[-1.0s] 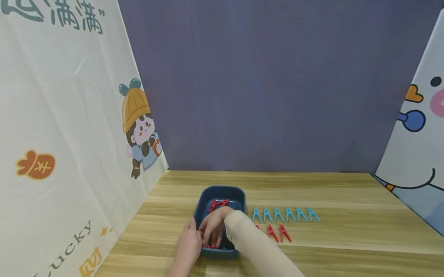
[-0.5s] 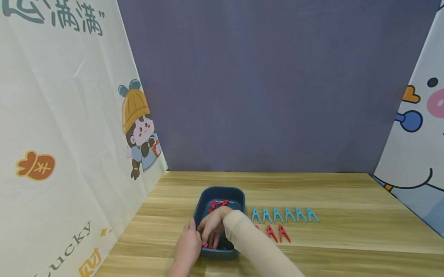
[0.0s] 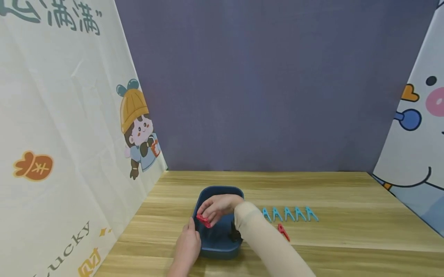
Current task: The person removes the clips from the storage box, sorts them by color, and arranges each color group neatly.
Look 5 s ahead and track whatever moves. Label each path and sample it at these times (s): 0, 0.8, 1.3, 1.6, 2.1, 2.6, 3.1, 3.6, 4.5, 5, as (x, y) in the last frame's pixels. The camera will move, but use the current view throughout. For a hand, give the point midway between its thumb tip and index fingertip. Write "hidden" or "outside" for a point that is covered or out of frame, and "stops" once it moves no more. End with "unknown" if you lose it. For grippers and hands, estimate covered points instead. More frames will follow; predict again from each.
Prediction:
red clothes clip: (203, 221) (238, 188) (265, 192) (272, 196) (283, 201) (290, 209) (292, 216) (296, 226) (296, 231) (295, 231)
right hand: (201, 218) (241, 183) (267, 187) (275, 191) (285, 197) (289, 204) (292, 214) (295, 224) (295, 230) (296, 229)

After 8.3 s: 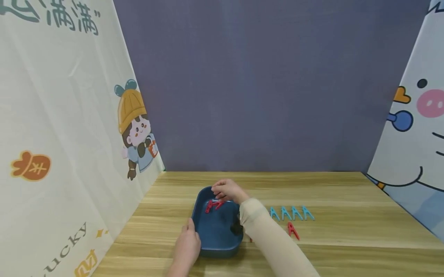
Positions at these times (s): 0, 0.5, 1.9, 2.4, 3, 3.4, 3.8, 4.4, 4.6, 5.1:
red clothes clip: (210, 206) (210, 206) (203, 209) (201, 208) (207, 202) (207, 194) (211, 192) (222, 190) (225, 190) (236, 186)
right hand: (213, 190) (213, 196) (206, 210) (204, 213) (209, 204) (211, 197) (215, 193) (225, 192) (228, 190) (240, 188)

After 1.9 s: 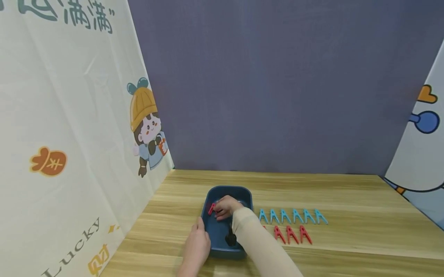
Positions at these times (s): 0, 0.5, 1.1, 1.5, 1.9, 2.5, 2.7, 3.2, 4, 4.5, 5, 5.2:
red clothes clip: (212, 209) (210, 208) (216, 202) (217, 193) (221, 192) (232, 190) (235, 190) (247, 187) (264, 185) (272, 185) (279, 187) (283, 190)
right hand: (215, 210) (213, 212) (218, 204) (220, 196) (224, 193) (235, 192) (238, 191) (251, 188) (268, 187) (275, 187) (283, 189) (287, 191)

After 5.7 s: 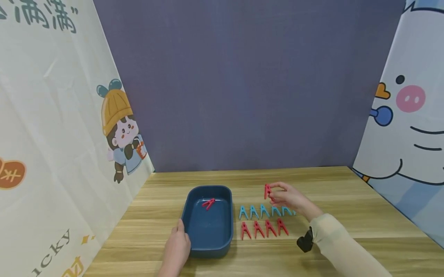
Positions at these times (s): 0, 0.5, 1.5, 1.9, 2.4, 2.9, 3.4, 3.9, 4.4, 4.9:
red clothes clip: (267, 191) (276, 198) (286, 209) (289, 215) (292, 221) stops
right hand: (273, 191) (281, 198) (291, 211) (294, 217) (296, 222) (296, 225) (296, 222) (284, 206) (269, 196) (255, 191)

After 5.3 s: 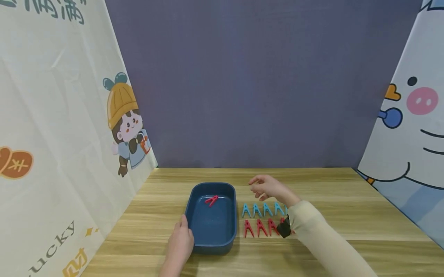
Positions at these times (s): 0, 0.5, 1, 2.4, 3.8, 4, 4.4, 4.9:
right hand: (251, 187) (236, 186) (219, 186) (211, 197) (210, 207) (210, 204) (209, 197) (213, 192)

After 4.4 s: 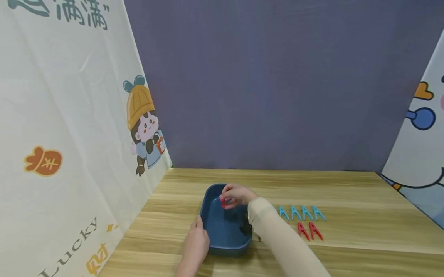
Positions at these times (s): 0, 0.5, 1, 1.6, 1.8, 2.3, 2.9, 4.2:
red clothes clip: (223, 202) (226, 197) (231, 194) (241, 196) (245, 195) (254, 196) (267, 195) (295, 199)
right hand: (223, 198) (227, 193) (232, 191) (243, 194) (246, 193) (255, 193) (265, 191) (294, 195)

